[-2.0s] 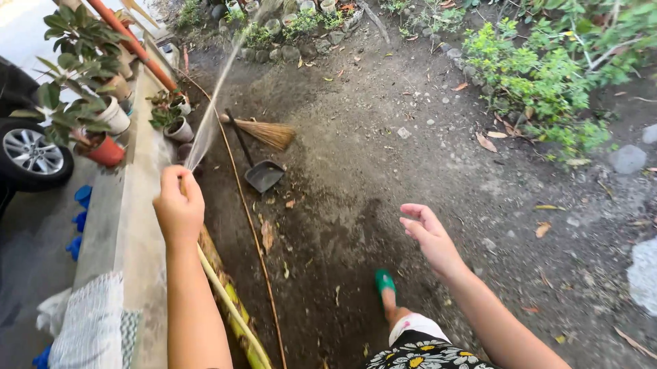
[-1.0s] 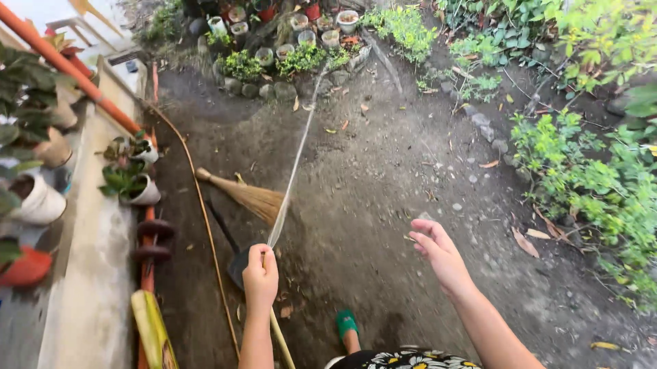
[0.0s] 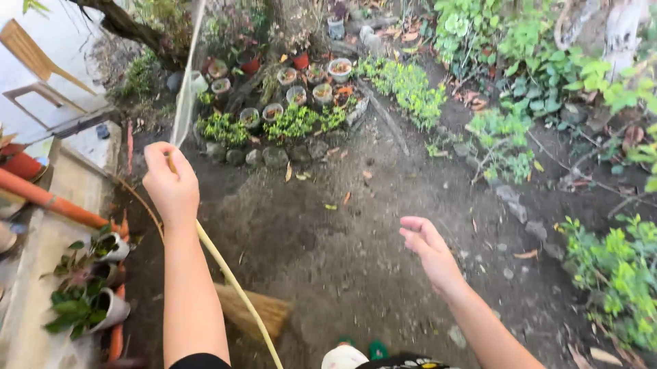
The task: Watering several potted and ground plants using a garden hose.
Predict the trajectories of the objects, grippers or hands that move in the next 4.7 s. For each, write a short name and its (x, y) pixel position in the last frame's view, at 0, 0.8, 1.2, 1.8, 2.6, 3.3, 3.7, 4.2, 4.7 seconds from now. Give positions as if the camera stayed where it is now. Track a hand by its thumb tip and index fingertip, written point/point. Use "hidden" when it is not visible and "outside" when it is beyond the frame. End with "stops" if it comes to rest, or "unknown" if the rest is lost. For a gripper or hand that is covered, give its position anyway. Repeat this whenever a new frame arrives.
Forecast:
pale yellow garden hose: (236, 285) (247, 132) (260, 81) (279, 47) (287, 56) (289, 57) (290, 57) (291, 64) (295, 63)
left hand: (174, 153)/(172, 151) (220, 64)/(218, 63) (239, 2)/(236, 1) outside (274, 18)/(273, 19) (276, 22)/(275, 22) (276, 21)/(276, 22) (282, 28)/(281, 29) (292, 28)/(292, 29)
right hand: (410, 235)/(403, 222) (364, 102)/(362, 98) (363, 57)/(361, 55) (369, 31)/(367, 30) (369, 26)/(368, 24) (368, 26)/(367, 25) (370, 28)/(368, 26) stops

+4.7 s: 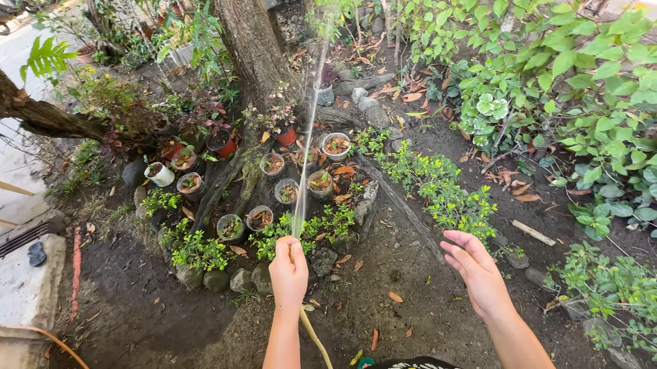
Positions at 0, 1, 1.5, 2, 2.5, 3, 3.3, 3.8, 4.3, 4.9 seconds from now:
pale yellow garden hose: (313, 335) (321, 336) (324, 335) (328, 338) (328, 340) (329, 341) (331, 342) (332, 344) (334, 343) (337, 339)
left hand: (297, 246)/(296, 245) (304, 246)/(304, 244) (307, 246)/(306, 243) (309, 247)/(309, 246) (309, 247)/(308, 245) (313, 248)/(312, 247) (321, 253)/(319, 253) (318, 256)/(317, 255) stops
right hand: (455, 247)/(448, 235) (461, 254)/(453, 240) (465, 254)/(457, 241) stops

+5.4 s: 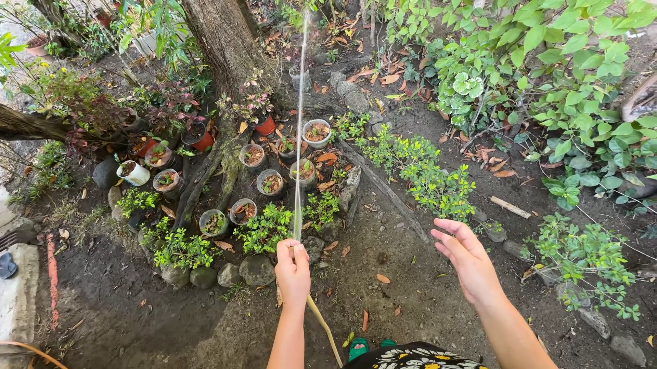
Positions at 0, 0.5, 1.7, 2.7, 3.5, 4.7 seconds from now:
left hand: (300, 247)/(299, 245) (300, 247)/(300, 245) (301, 247)/(301, 247) (308, 248)/(308, 247) (319, 247)/(320, 247) (341, 247)/(339, 248)
right hand: (444, 235)/(437, 223) (446, 236)/(437, 224) (448, 238)/(440, 225) (446, 240)/(437, 226) (452, 242)/(445, 229) (459, 247)/(451, 234)

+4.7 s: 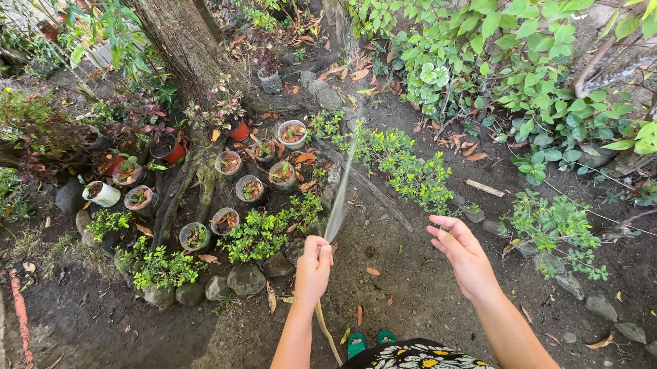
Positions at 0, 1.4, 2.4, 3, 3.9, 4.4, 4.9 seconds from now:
pale yellow garden hose: (324, 329) (331, 326) (326, 321) (341, 321) outside outside outside
left hand: (327, 246)/(326, 247) (322, 249)/(321, 249) (337, 250)/(338, 247) (346, 252)/(347, 251) (408, 318)/(407, 314) (406, 347)/(406, 338) (370, 347)/(369, 341)
right hand: (442, 232)/(433, 220) (445, 237)/(437, 224) (454, 253)/(447, 239) (474, 279)/(470, 264) (604, 368)/(588, 344) outside/(581, 345) (566, 352)/(548, 327)

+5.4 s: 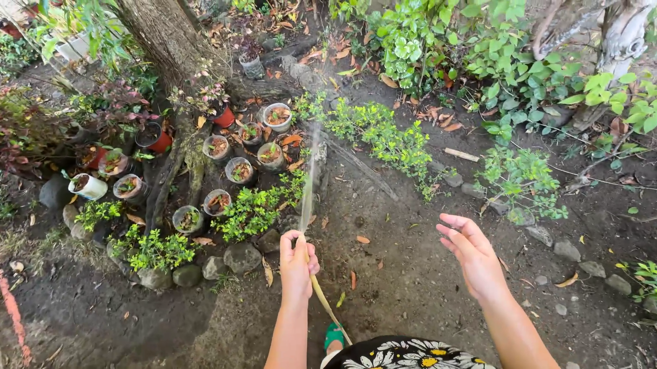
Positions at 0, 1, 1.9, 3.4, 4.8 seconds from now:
pale yellow garden hose: (327, 307) (269, 293) (266, 288) (314, 306) outside
left hand: (301, 237)/(301, 236) (258, 225)/(258, 226) (246, 223)/(249, 221) (354, 252)/(356, 252) outside
right hand: (452, 230)/(443, 218) (383, 237)/(381, 224) (380, 246)/(379, 233) (337, 265)/(361, 249) outside

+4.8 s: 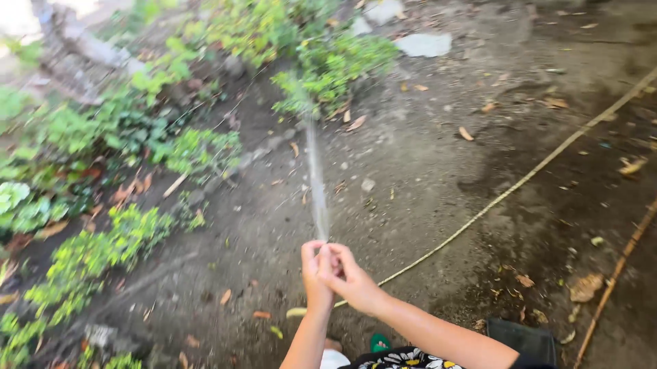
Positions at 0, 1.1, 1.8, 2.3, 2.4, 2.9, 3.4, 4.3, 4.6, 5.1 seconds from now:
pale yellow garden hose: (457, 234) (402, 234) (368, 243) (372, 237) (376, 236) (390, 228) stops
left hand: (326, 248)/(325, 246) (300, 246)/(300, 246) (269, 258)/(271, 258) (282, 249)/(284, 250) (283, 248)/(284, 248) (280, 245)/(282, 245) (278, 232)/(279, 231) (275, 232)/(276, 231) (278, 240)/(279, 241) (277, 244)/(277, 245)
right hand: (324, 277)/(326, 248) (289, 266)/(301, 249) (258, 277)/(269, 261) (269, 268)/(282, 251) (270, 267)/(282, 250) (270, 264)/(278, 247) (269, 257)/(277, 232) (262, 262)/(273, 231) (265, 265)/(275, 241) (265, 269)/(275, 246)

